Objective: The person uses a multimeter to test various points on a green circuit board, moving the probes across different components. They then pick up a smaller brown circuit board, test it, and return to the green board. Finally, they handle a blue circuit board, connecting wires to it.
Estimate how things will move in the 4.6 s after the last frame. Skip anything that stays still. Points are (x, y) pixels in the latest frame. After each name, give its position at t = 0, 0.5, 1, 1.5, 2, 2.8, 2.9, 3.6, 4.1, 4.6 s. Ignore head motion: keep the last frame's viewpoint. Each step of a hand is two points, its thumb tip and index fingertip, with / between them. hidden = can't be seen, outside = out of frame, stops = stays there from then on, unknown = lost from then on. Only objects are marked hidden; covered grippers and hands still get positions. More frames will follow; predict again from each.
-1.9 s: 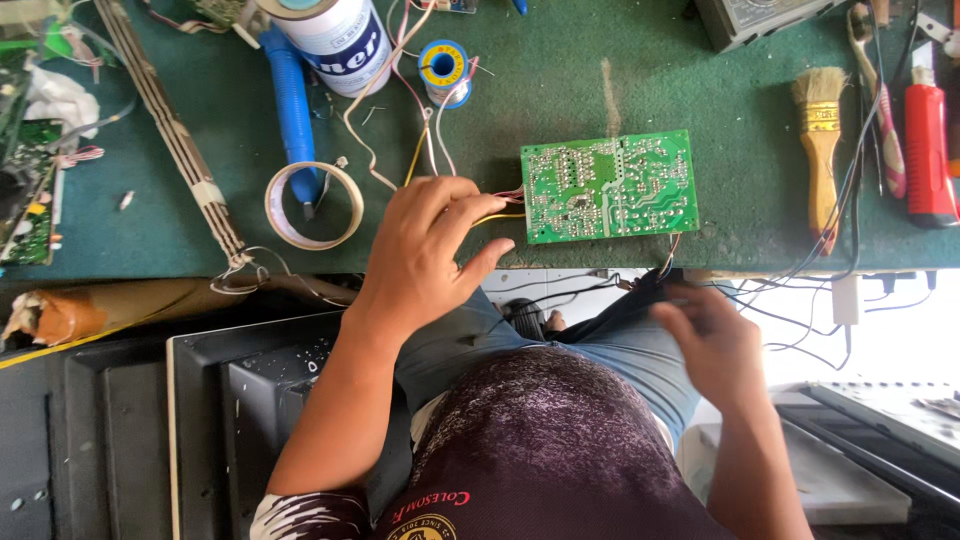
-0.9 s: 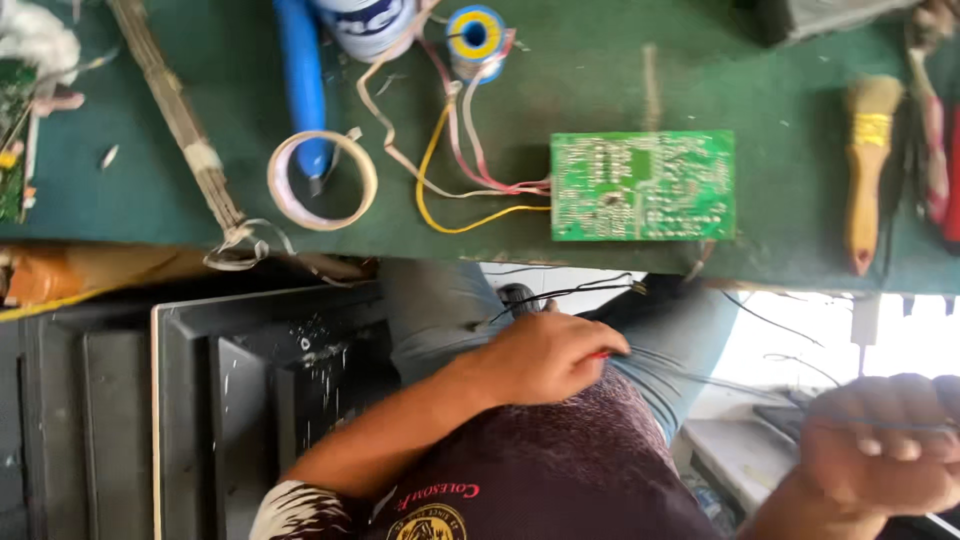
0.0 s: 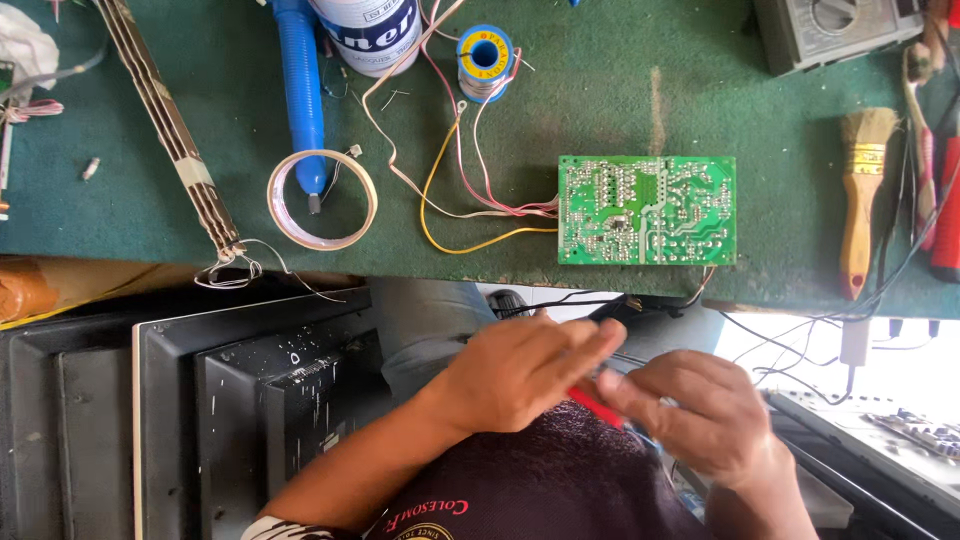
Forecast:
red multimeter probe: (593, 405) (553, 262) (560, 232) stops
black multimeter probe: (615, 375) (688, 280) (644, 265) (644, 263) (648, 260) (673, 240) (680, 225) (670, 213) (662, 209) (672, 212)
left hand: (588, 379)/(611, 339) (590, 331)/(525, 251) (579, 276)/(539, 213) stops
right hand: (630, 389)/(612, 371) (674, 274)/(669, 270) (620, 247)/(619, 244) (621, 250)/(619, 246) (624, 246)/(623, 242) (643, 236)/(637, 230) (651, 224)/(642, 218) (644, 218)/(628, 214) (640, 219)/(619, 218) (642, 229)/(625, 228)

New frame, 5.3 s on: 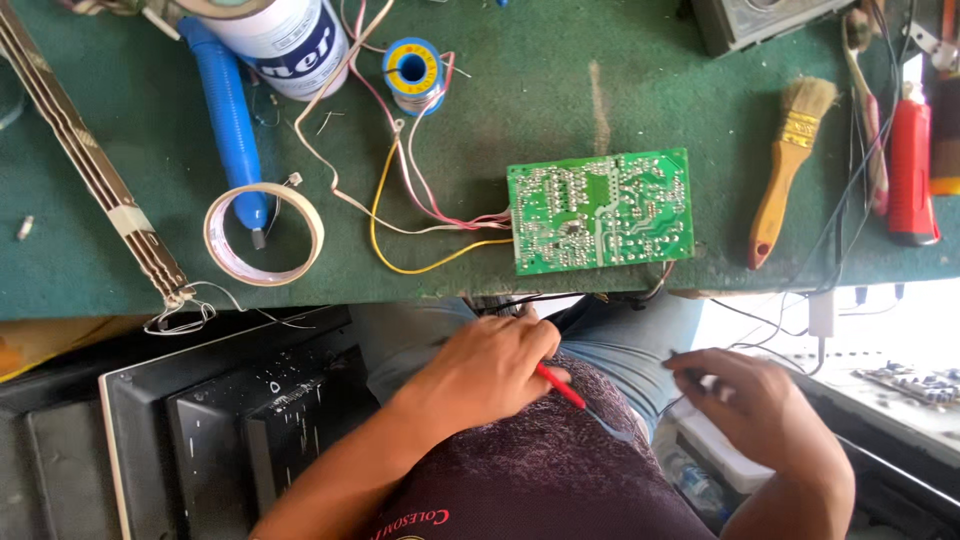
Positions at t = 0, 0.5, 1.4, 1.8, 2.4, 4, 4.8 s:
green circuit board with wires: (602, 212) (602, 212) (602, 212) (602, 212) (602, 212) (626, 382) (681, 320)
white power plug with cord: hidden hidden (634, 378) (635, 382) (637, 388) (606, 303) outside
left hand: (559, 375)/(541, 353) (496, 345)/(506, 328) (617, 358)/(629, 349) (462, 346)/(450, 283) (595, 411)/(633, 426) (525, 378)/(468, 203) (616, 290)/(504, 119)
right hand: (685, 382)/(672, 371) (612, 337)/(613, 315) (577, 284)/(565, 302) (625, 304)/(611, 297) (636, 382)/(608, 334) (581, 307)/(584, 272) outside

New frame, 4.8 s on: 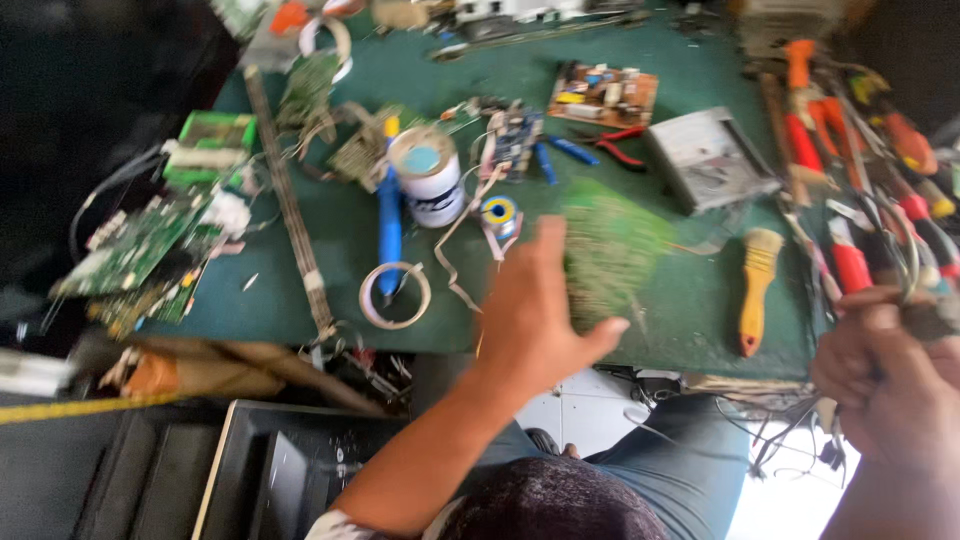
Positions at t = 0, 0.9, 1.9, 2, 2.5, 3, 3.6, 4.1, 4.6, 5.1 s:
green circuit board with wires: (612, 261) (655, 248) stops
white power plug with cord: (918, 312) (704, 274) (759, 283) (756, 287) (749, 253) (740, 246) (722, 237) (869, 217) (872, 223) (885, 226)
blue circuit board: (510, 139) (514, 138) (613, 137) (621, 155) (707, 313) (683, 295) (662, 270) (767, 305) (768, 307) (780, 314)
pink-white ribbon cable with connector: (447, 262) (447, 262) (447, 262) (447, 262) (447, 262) (447, 262) (449, 240) (449, 248) (447, 257) (442, 270)
left hand: (615, 324)/(548, 222) (501, 103)/(492, 108) (586, 117)/(582, 109) (591, 148)/(587, 138) (689, 293)/(701, 290) (667, 277)/(671, 284) (629, 266)/(650, 266) (640, 248)/(639, 237) (642, 313)/(624, 273) (654, 332)/(628, 292)
right hand: (882, 306)/(841, 310) (683, 286)/(673, 280) (734, 303)/(760, 341) (738, 306)/(765, 356) (742, 377)/(702, 287) (698, 330)/(701, 296) (671, 300)/(691, 281) (868, 293)/(786, 212) (871, 293)/(790, 247) (879, 300)/(798, 257)

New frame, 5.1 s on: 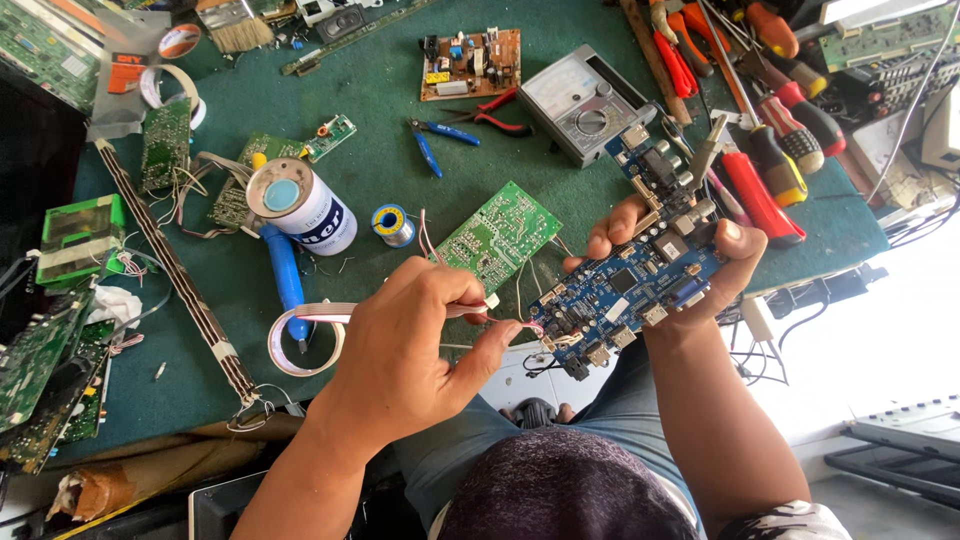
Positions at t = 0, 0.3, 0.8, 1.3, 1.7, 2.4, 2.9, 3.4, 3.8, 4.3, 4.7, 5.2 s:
white power plug with cord: (705, 156) (706, 160) (710, 164) (691, 164) (662, 170) (656, 170) (653, 159) (677, 154) (680, 159) (710, 150) (726, 141) (735, 159)
blue circuit board: (633, 273) (634, 276) (632, 274) (636, 281) (623, 283) (605, 269) (600, 256) (606, 246) (606, 248) (635, 240) (645, 226) (628, 231)
pink-white ribbon cable with connector: (322, 312) (337, 321) (361, 311) (390, 301) (407, 275) (405, 263) (412, 240) (400, 243) (410, 240) (349, 277) (252, 311) (252, 311)
left hand: (512, 331)/(473, 300) (537, 374)/(475, 301) (535, 333)/(560, 333) (569, 358)/(581, 352) (578, 375)/(573, 375) (565, 341)/(569, 339) (554, 314)/(549, 316) (548, 318)/(548, 318) (542, 308)/(544, 307) (477, 290)/(470, 279) (432, 326)/(411, 257) (608, 362)/(547, 237)
right hand: (721, 230)/(637, 208) (725, 229)/(639, 213) (719, 234)/(621, 232) (701, 231)/(647, 213) (679, 229)/(643, 223) (627, 263)/(575, 215) (605, 245)/(578, 211) (601, 237)/(585, 202) (605, 227)/(576, 207) (669, 211)/(620, 193) (691, 223)/(620, 168) (650, 282)/(596, 184)

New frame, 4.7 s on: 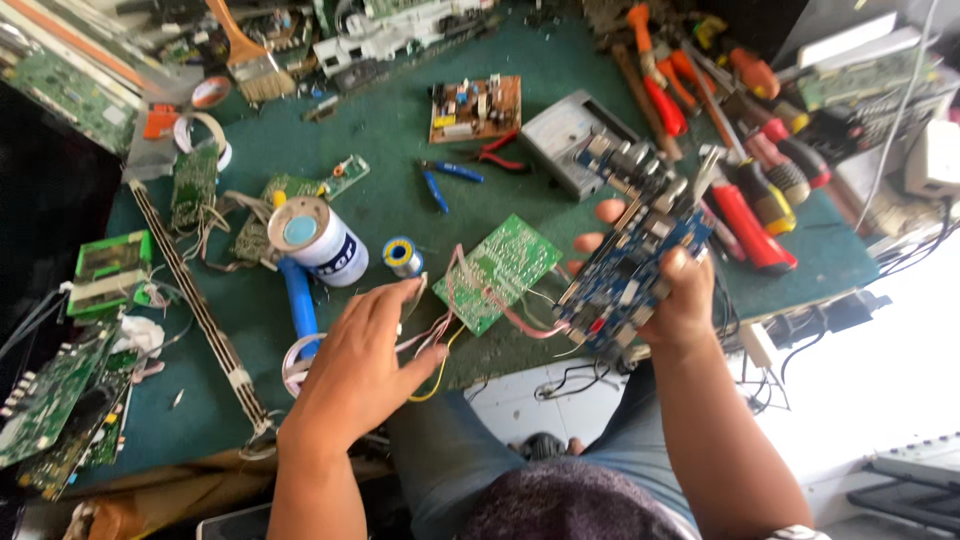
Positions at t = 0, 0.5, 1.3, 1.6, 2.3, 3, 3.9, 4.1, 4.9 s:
white power plug with cord: (702, 177) (704, 193) (824, 299) (693, 327) (481, 252) (489, 283) (540, 293) (610, 278) (645, 291)
blue circuit board: (633, 255) (614, 257) outside (256, 21) (339, 170) (419, 245) (437, 247) (306, 160) (319, 126)
left hand: (436, 350)/(417, 285) (601, 382)/(540, 265) outside (256, 57)/(250, 73) (336, 247)/(358, 248) (416, 284)/(437, 276) (430, 280)/(446, 268) (308, 196)/(309, 170) (284, 142)/(278, 130)
right hand: (673, 252)/(609, 202) (633, 304)/(585, 217) (803, 311)/(756, 325) (677, 354)/(645, 360) (444, 284)/(434, 255) (437, 311)/(429, 285) (491, 309)/(475, 266) (556, 292)/(548, 249) (610, 282)/(599, 271)

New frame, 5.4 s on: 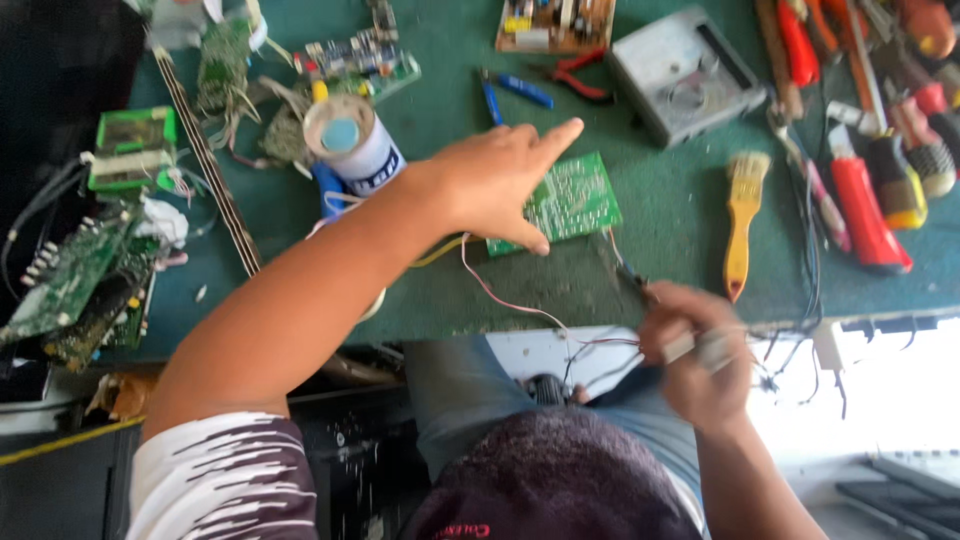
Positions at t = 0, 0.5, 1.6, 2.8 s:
green circuit board with wires: (564, 202) (581, 222) (547, 252) (524, 236)
white power plug with cord: (711, 349) (791, 477) (758, 199) (691, 247)
left hand: (536, 250)/(573, 119) (569, 268)/(533, 152) (547, 303)/(493, 222) (480, 358)/(471, 332)
right hand: (653, 328)/(652, 304) (745, 504)/(686, 431) (721, 199)/(726, 248) (653, 248)/(649, 237)

